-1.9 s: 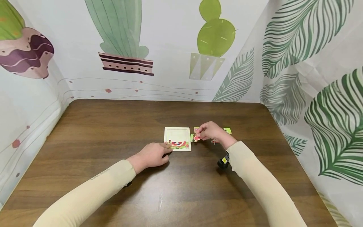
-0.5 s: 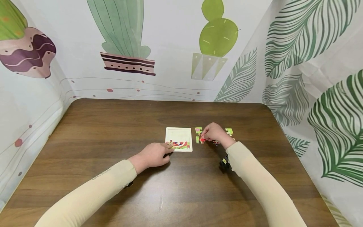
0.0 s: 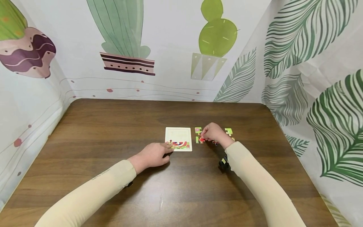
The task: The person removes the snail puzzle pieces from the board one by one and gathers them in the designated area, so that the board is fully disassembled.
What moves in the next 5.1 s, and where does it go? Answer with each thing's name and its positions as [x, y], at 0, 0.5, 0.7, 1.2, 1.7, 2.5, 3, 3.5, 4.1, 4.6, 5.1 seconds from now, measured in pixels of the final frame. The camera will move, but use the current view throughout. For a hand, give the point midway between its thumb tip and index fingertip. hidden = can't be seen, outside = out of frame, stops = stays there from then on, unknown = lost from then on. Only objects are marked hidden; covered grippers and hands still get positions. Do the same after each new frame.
left hand: [171, 153] [171, 153] [171, 153] [172, 151] [175, 151] [179, 152] stops
right hand: [203, 138] [203, 137] [202, 136] [200, 131] [195, 132] [189, 136] [187, 136] [185, 139] stops

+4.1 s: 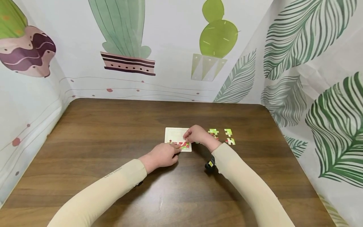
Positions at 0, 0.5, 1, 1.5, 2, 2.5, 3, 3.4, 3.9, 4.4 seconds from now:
pink and green corner puzzle piece: [186, 146] [186, 145] [186, 145] [186, 145] [187, 145] [189, 143] [202, 142] [210, 143] [218, 145] [227, 150]
right hand: [186, 140] [186, 141] [185, 141] [185, 141] [185, 141] [190, 138] [203, 137] [210, 138] [219, 140] [227, 145]

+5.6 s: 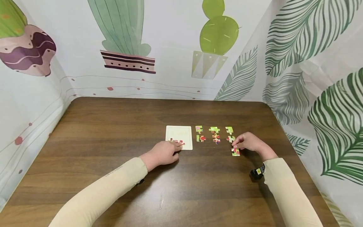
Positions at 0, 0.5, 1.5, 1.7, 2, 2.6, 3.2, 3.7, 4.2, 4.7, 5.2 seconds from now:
left hand: [180, 151] [180, 151] [180, 151] [180, 151] [181, 150] [176, 151] [171, 151] stops
right hand: [235, 148] [235, 147] [233, 143] [228, 141] [222, 141] [207, 139] [195, 137] [188, 139] [185, 138] [184, 137] [182, 139]

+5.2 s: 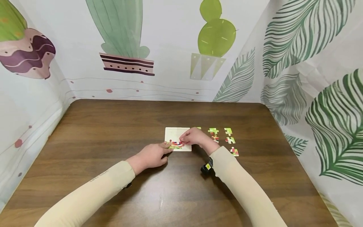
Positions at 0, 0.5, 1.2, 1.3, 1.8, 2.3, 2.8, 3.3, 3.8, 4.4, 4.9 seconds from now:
red and white striped edge puzzle piece: [178, 145] [177, 145] [177, 144] [177, 144] [178, 144] [183, 144] [193, 143] [203, 144] [212, 147] [215, 151] [217, 151]
right hand: [181, 140] [180, 141] [180, 142] [180, 142] [182, 141] [186, 141] [196, 140] [206, 142] [215, 145] [218, 148] [219, 149]

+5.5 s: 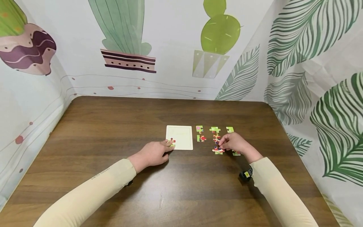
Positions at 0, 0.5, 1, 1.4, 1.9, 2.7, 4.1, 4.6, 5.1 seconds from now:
right hand: [221, 148] [221, 147] [221, 149] [221, 148] [221, 147] [198, 138] [176, 141] stops

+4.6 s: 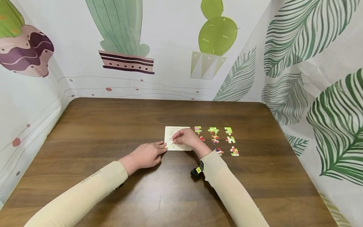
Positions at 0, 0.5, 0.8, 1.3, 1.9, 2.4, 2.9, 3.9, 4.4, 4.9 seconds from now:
light green corner puzzle piece: [171, 144] [171, 144] [170, 144] [171, 143] [176, 143] [181, 144] [187, 146] [198, 149] stops
right hand: [174, 141] [173, 140] [172, 140] [173, 140] [178, 140] [184, 141] [189, 143] [200, 145] [202, 146] [204, 147]

